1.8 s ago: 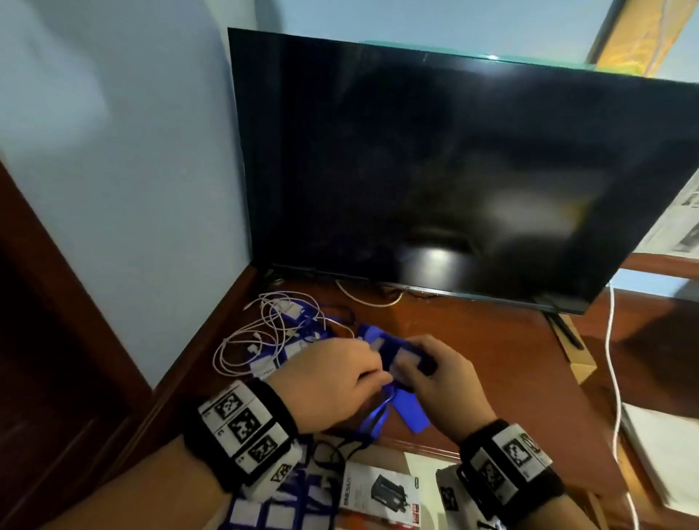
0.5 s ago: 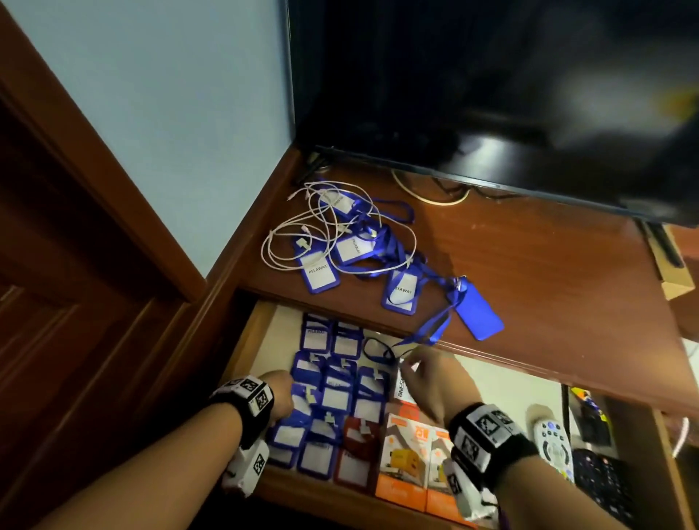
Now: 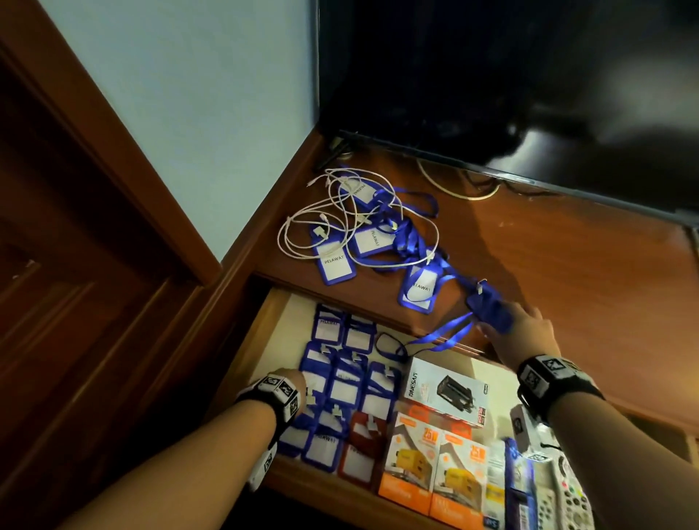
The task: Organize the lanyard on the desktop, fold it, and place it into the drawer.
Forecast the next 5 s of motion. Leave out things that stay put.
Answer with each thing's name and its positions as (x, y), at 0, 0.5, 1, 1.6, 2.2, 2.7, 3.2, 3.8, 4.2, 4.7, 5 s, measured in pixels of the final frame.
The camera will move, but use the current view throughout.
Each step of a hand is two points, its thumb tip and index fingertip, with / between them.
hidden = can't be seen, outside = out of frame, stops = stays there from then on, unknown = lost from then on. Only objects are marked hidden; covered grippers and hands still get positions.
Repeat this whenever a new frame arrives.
blue badge holder with lanyard: (490, 308) (525, 336) (610, 244) outside (686, 281) outside (656, 333) (650, 349) (608, 336) outside (671, 230)
left hand: (294, 399)/(291, 404) (286, 400)/(278, 382) (506, 290)/(522, 186) (568, 114)/(586, 124) (656, 128)/(680, 136) (595, 238)/(566, 281) (600, 191)/(550, 205) (596, 259)/(541, 308) (436, 263)/(488, 287) (518, 346)/(503, 375) (461, 317)/(449, 330)
right hand: (476, 326)/(497, 310) (508, 346)/(538, 335) (603, 264)/(614, 227) (661, 269)/outside (591, 265)/(617, 220) outside (585, 294)/(583, 282) (541, 290)/(566, 298) (559, 296)/(570, 293) (616, 221)/(634, 237) (633, 219)/(633, 227)

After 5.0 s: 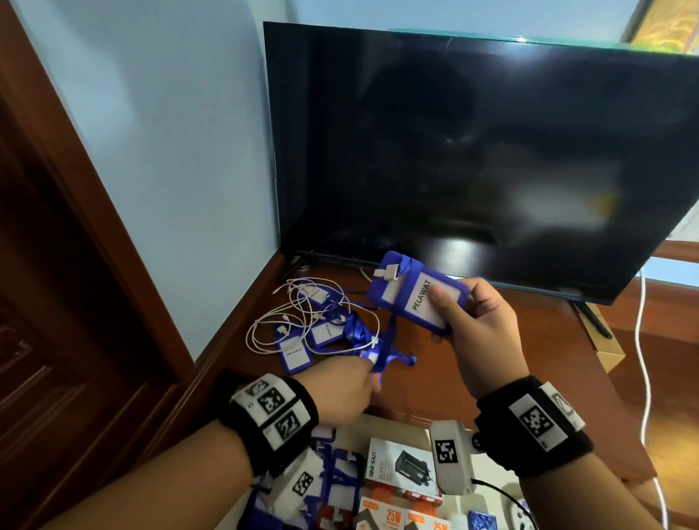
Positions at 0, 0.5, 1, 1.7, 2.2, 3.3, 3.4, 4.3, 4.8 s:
blue badge holder with lanyard: (418, 293) (423, 315) (391, 333) (320, 425) (298, 505) (302, 495) (302, 495) hidden hidden
blue badge holder with lanyard: (371, 354) (371, 354) (371, 354) (371, 354) (371, 354) (372, 367) (387, 348) (473, 274) (541, 228)
left hand: (374, 371)/(372, 385) (430, 352)/(404, 370) (369, 325)/(378, 316) (319, 423)/(319, 416) (291, 514)/(295, 492) (362, 385)/(366, 338) (388, 379)/(389, 335) (337, 297)/(334, 298) (321, 271)/(340, 248)
right hand: (435, 291)/(440, 296) (421, 320)/(432, 323) (405, 337)/(407, 337) (339, 455)/(360, 479) (388, 396)/(389, 401) (399, 370)/(392, 363) (411, 347)/(402, 338) (504, 269)/(505, 271) (576, 233)/(574, 239)

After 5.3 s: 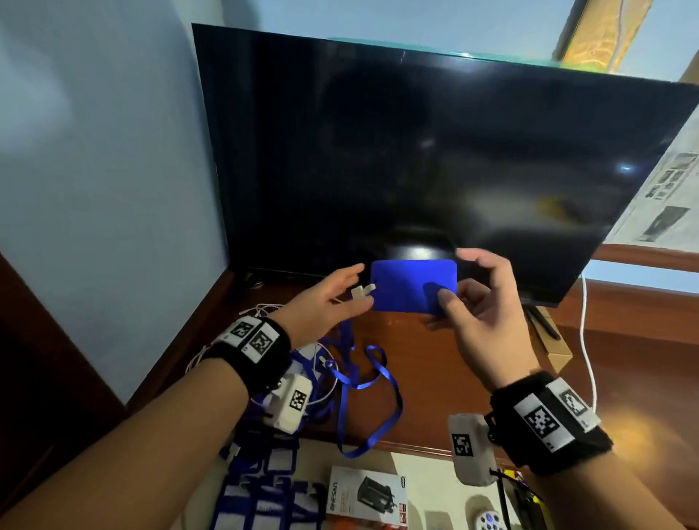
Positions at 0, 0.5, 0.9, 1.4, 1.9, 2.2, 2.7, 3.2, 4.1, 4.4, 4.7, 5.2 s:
blue badge holder with lanyard: (414, 285) (441, 296) (463, 297) (388, 346) (477, 272) (393, 386) (404, 287) (364, 380) (298, 466) outside outside outside
left hand: (372, 294)/(368, 270) (365, 315)/(361, 320) (337, 267)/(332, 272) (396, 256)/(369, 268) (405, 349)/(366, 376) (408, 281)/(366, 299) (357, 343)/(355, 361) (361, 342)/(365, 339) (284, 461)/(292, 456) (280, 520)/(274, 511) outside (282, 528)/(279, 507)
right hand: (446, 292)/(454, 265) (456, 303)/(456, 291) (472, 295)/(483, 311) (406, 336)/(403, 340) (484, 278)/(502, 296) (400, 371)/(408, 370) (431, 302)/(440, 306) (374, 373)/(379, 370) (301, 488)/(317, 518) outside (360, 475)/(362, 478) (315, 414)/(319, 416)

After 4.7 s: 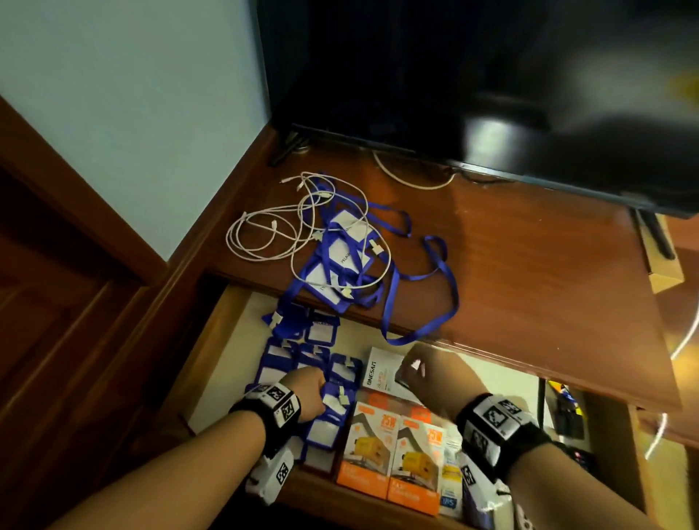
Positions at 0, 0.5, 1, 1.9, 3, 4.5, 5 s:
blue badge holder with lanyard: (332, 410) (311, 413) (291, 429) stops
blue badge holder with lanyard: (289, 321) (289, 321) (294, 314) (292, 334) outside (632, 76) (654, 120)
left hand: (323, 405)/(320, 392) (322, 392)/(318, 373) (282, 334)/(277, 305) (262, 322)/(268, 326) (336, 259)/(328, 255) (574, 66)/(529, 122) (487, 68)/(455, 129)
right hand: (405, 365)/(406, 368) (363, 300)/(366, 302) (346, 333)/(345, 316) (290, 357)/(301, 335) outside (610, 111)/(630, 92) (612, 135)/(629, 141)

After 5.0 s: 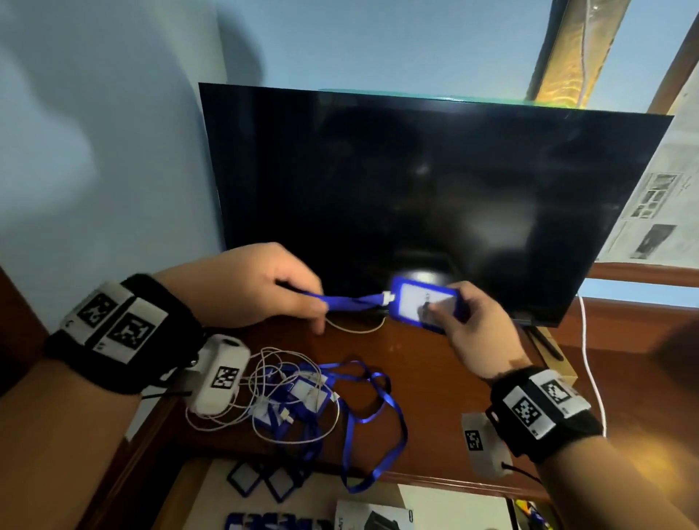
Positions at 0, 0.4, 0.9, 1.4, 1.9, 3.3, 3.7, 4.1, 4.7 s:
blue badge holder with lanyard: (428, 305) (361, 361) (373, 392) (358, 375) (292, 458) outside stops
left hand: (330, 308)/(322, 332) (339, 260)/(320, 280) (365, 373)/(335, 398) (317, 415)/(295, 442) (277, 449)/(292, 441) (283, 506)/(271, 478) (299, 515)/(287, 504) (257, 498)/(246, 476) outside/(237, 502)
right hand: (431, 304)/(441, 306) (365, 367)/(366, 363) (372, 390)/(376, 391) (369, 384)/(372, 381) (299, 478)/(309, 472) outside outside/(369, 519) outside (348, 480)/(352, 478)

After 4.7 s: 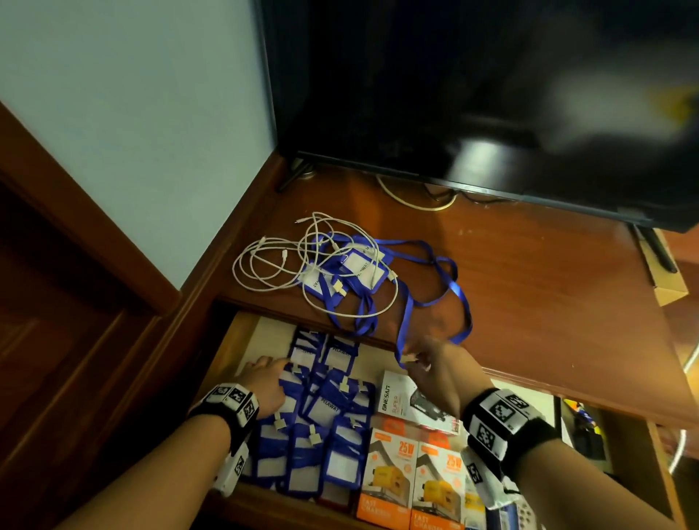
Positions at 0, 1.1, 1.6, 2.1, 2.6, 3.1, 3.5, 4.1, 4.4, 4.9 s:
blue badge holder with lanyard: (365, 269) (523, 246) (474, 207) (465, 259) (463, 223) (500, 247) (445, 248) (417, 321) (484, 227) (392, 323)
left hand: (277, 385)/(287, 357) (365, 281)/(351, 258) (474, 210)/(460, 158) (457, 224)/(441, 221) (405, 195)/(435, 238) (620, 358)/(516, 373) (438, 178)/(408, 193) (486, 195)/(449, 223) (435, 301)/(422, 321) (391, 298)/(398, 296)
right hand: (409, 363)/(412, 361) (515, 192)/(523, 201) (579, 125)/(576, 134) (486, 275)/(515, 214) (504, 228)/(503, 210) (508, 241)/(505, 227) (503, 255)/(513, 245) (444, 315)/(452, 311) (510, 233)/(531, 242) (425, 324)/(434, 316)

